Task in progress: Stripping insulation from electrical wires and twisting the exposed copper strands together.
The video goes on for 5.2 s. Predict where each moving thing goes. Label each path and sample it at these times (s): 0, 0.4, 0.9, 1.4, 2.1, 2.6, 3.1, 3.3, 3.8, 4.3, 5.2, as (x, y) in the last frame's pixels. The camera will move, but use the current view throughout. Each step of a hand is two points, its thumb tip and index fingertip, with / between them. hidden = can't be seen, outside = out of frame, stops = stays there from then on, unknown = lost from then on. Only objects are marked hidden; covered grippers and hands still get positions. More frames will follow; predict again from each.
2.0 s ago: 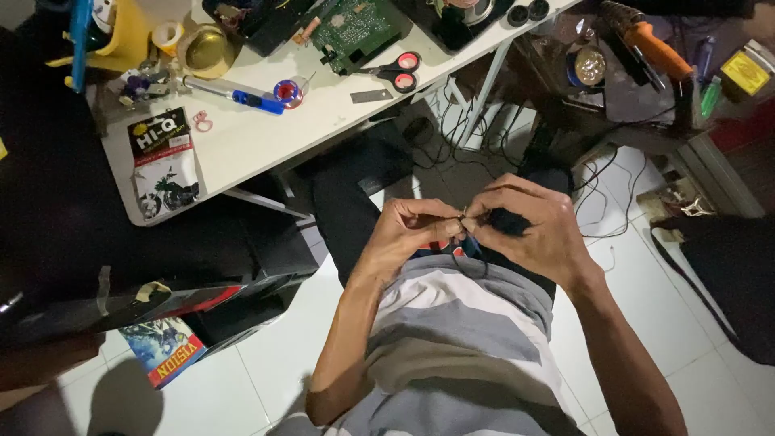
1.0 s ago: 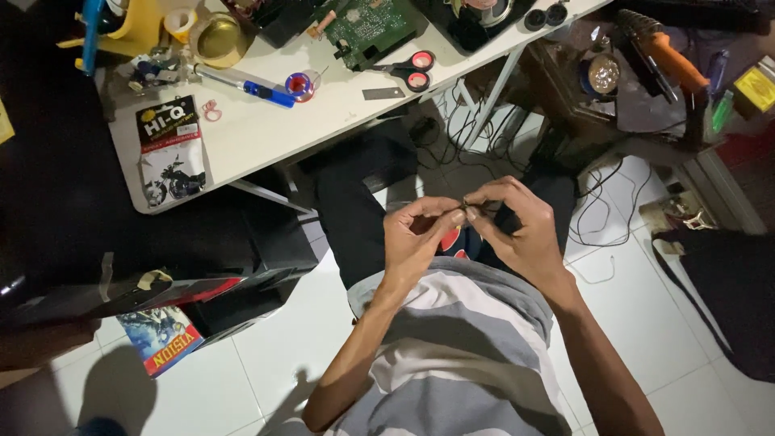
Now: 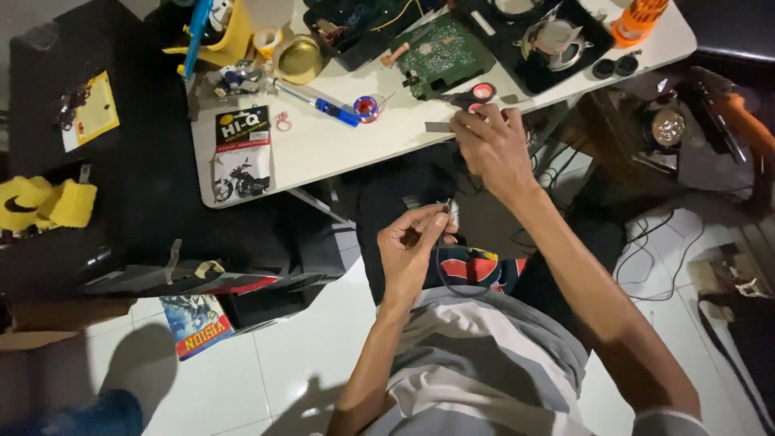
short black electrical cable: (438, 259) (444, 233) (473, 259) (482, 271) (483, 273) (487, 274) (488, 277) (489, 278) (492, 279) (494, 283) (488, 277)
metal cutter blade: (443, 127) (469, 159) (507, 204) (497, 200) (505, 226) (505, 230) (513, 251) (520, 254) (519, 253) (511, 240) (503, 228)
left hand: (446, 217)/(446, 207) (446, 218)/(448, 208) (481, 236)/(486, 226) (485, 238)/(491, 233) (486, 240)/(488, 235) (493, 242)/(492, 242) (501, 245)/(504, 242) (502, 246)/(508, 241) (500, 246)/(507, 244) (500, 249)/(502, 246) (495, 242)/(495, 244)
right hand: (462, 133)/(455, 126) (469, 163)/(468, 157) (493, 216)/(512, 179) (488, 228)/(504, 192) (515, 236)/(519, 217) (511, 243)/(515, 226) (515, 248)/(523, 240) (526, 240)/(529, 237) (526, 244)/(521, 243) (519, 256)/(523, 243) (512, 248)/(512, 231)

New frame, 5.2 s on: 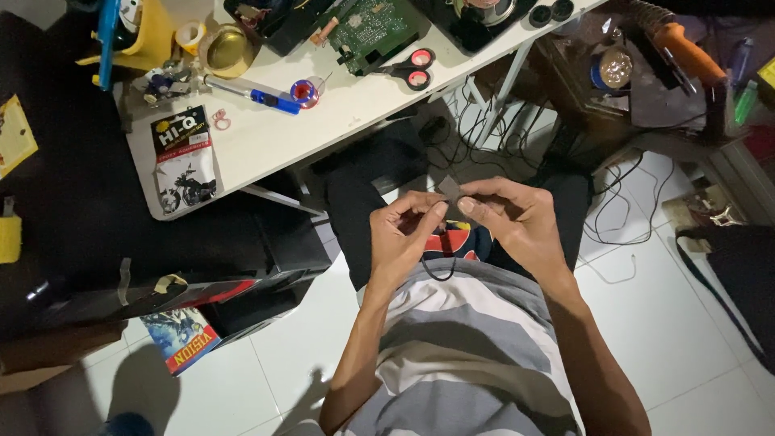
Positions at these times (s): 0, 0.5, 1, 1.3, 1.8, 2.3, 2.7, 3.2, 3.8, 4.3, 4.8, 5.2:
metal cutter blade: (452, 190) (453, 198) (453, 194) (455, 193) (452, 195) (446, 195) (442, 192) (447, 189) (458, 190) (460, 188) (458, 189) (476, 176)

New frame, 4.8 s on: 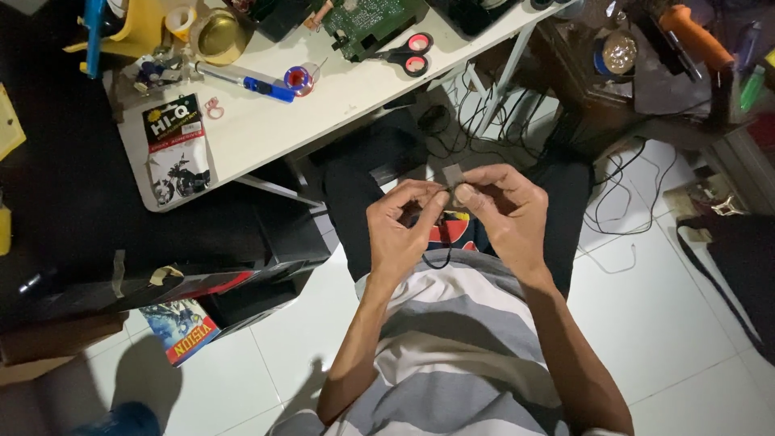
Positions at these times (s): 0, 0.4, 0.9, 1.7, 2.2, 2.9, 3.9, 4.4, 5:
short black electrical cable: (444, 235) (444, 234) (441, 230) (454, 208) (464, 203) (479, 216) (455, 237) (461, 248) (474, 212)
metal cutter blade: (454, 178) (471, 164) (466, 166) (456, 177) (464, 179) (480, 185) (511, 190) (513, 183) (496, 172)
left hand: (443, 197)/(445, 197) (444, 194)/(447, 192) (442, 193)/(446, 188) (454, 203)/(453, 196) (459, 199)/(461, 196) (474, 197)/(482, 197) (444, 186)/(451, 188) (478, 199)/(482, 195) (485, 193)/(489, 188)
right hand: (462, 193)/(466, 179) (461, 189)/(457, 176) (459, 187)/(459, 184) (462, 199)/(462, 197) (471, 206)/(468, 203) (490, 208)/(486, 207) (511, 197)/(511, 201) (512, 186)/(505, 180) (496, 191)/(495, 190)

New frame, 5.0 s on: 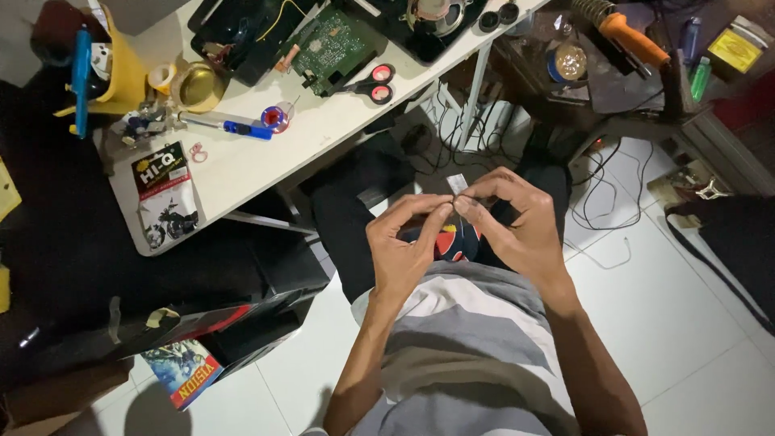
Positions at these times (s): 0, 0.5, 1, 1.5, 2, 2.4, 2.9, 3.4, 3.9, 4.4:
short black electrical cable: (443, 225) (430, 265) (433, 254) (417, 270) (421, 269) (423, 271) (424, 272) (428, 272) (436, 267) (426, 271)
metal cutter blade: (459, 185) (446, 192) (450, 185) (446, 197) (448, 199) (445, 202) (444, 207) (447, 208) (454, 197) (451, 202)
left hand: (450, 206)/(452, 201) (433, 209)/(437, 208) (444, 215)/(444, 208) (434, 215)/(439, 212) (443, 214)/(443, 209) (448, 220)/(446, 217) (445, 223)/(445, 221) (453, 223)/(451, 225) (456, 221)/(456, 214) (448, 220)/(449, 216)
right hand: (461, 204)/(460, 202) (450, 207)/(445, 211) (461, 204)/(456, 203) (462, 200)/(453, 195) (461, 204)/(457, 194) (459, 210)/(456, 201) (462, 209)/(455, 206) (466, 213)/(459, 208) (473, 206)/(467, 196) (472, 209)/(463, 200)

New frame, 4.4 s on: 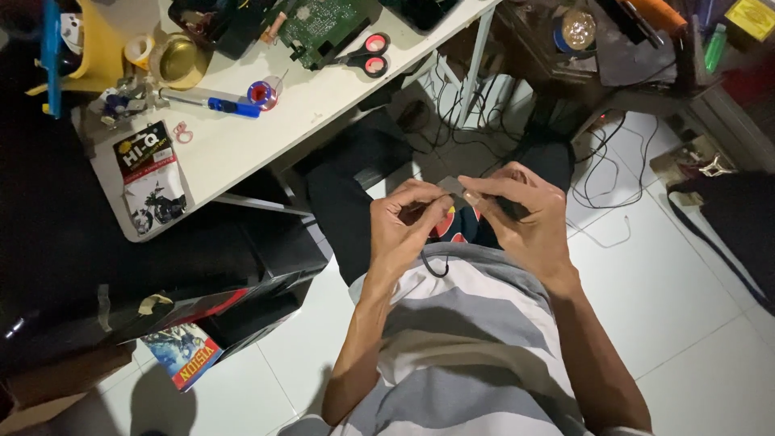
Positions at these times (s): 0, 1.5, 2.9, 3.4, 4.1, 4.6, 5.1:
short black electrical cable: (425, 258) (432, 252) (434, 245) (440, 248) (431, 210) (425, 205) (443, 208)
metal cutter blade: (452, 185) (473, 167) (471, 198) (470, 196) (446, 173) (432, 181) (435, 176)
left hand: (448, 204)/(449, 200) (450, 196)/(450, 191) (445, 203)/(445, 196) (448, 200)/(454, 200) (437, 189)/(438, 182) (422, 191)/(425, 186) (426, 188)/(434, 183)
right hand: (473, 193)/(464, 184) (486, 177)/(479, 154) (455, 192)/(459, 188) (462, 191)/(474, 191) (450, 192)/(447, 185) (436, 190)/(433, 187) (444, 187)/(439, 186)

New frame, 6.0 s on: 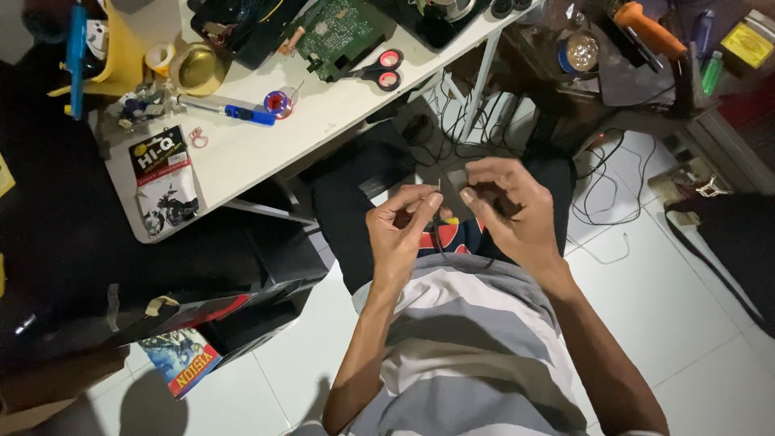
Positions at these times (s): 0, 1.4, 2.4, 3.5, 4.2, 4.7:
short black electrical cable: (437, 240) (432, 259) (429, 267) (425, 268) (422, 267) (433, 262)
metal cutter blade: (460, 180) (454, 190) (459, 197) (446, 192) (446, 193) (450, 187)
left hand: (438, 199)/(440, 195) (449, 203)/(445, 196) (453, 208)/(450, 200) (451, 211)/(448, 206) (448, 212)/(444, 205) (444, 208)/(446, 202)
right hand: (470, 193)/(470, 172) (467, 197)/(464, 186) (469, 205)/(472, 191) (459, 205)/(456, 189) (460, 209)/(455, 193) (460, 204)/(461, 185)

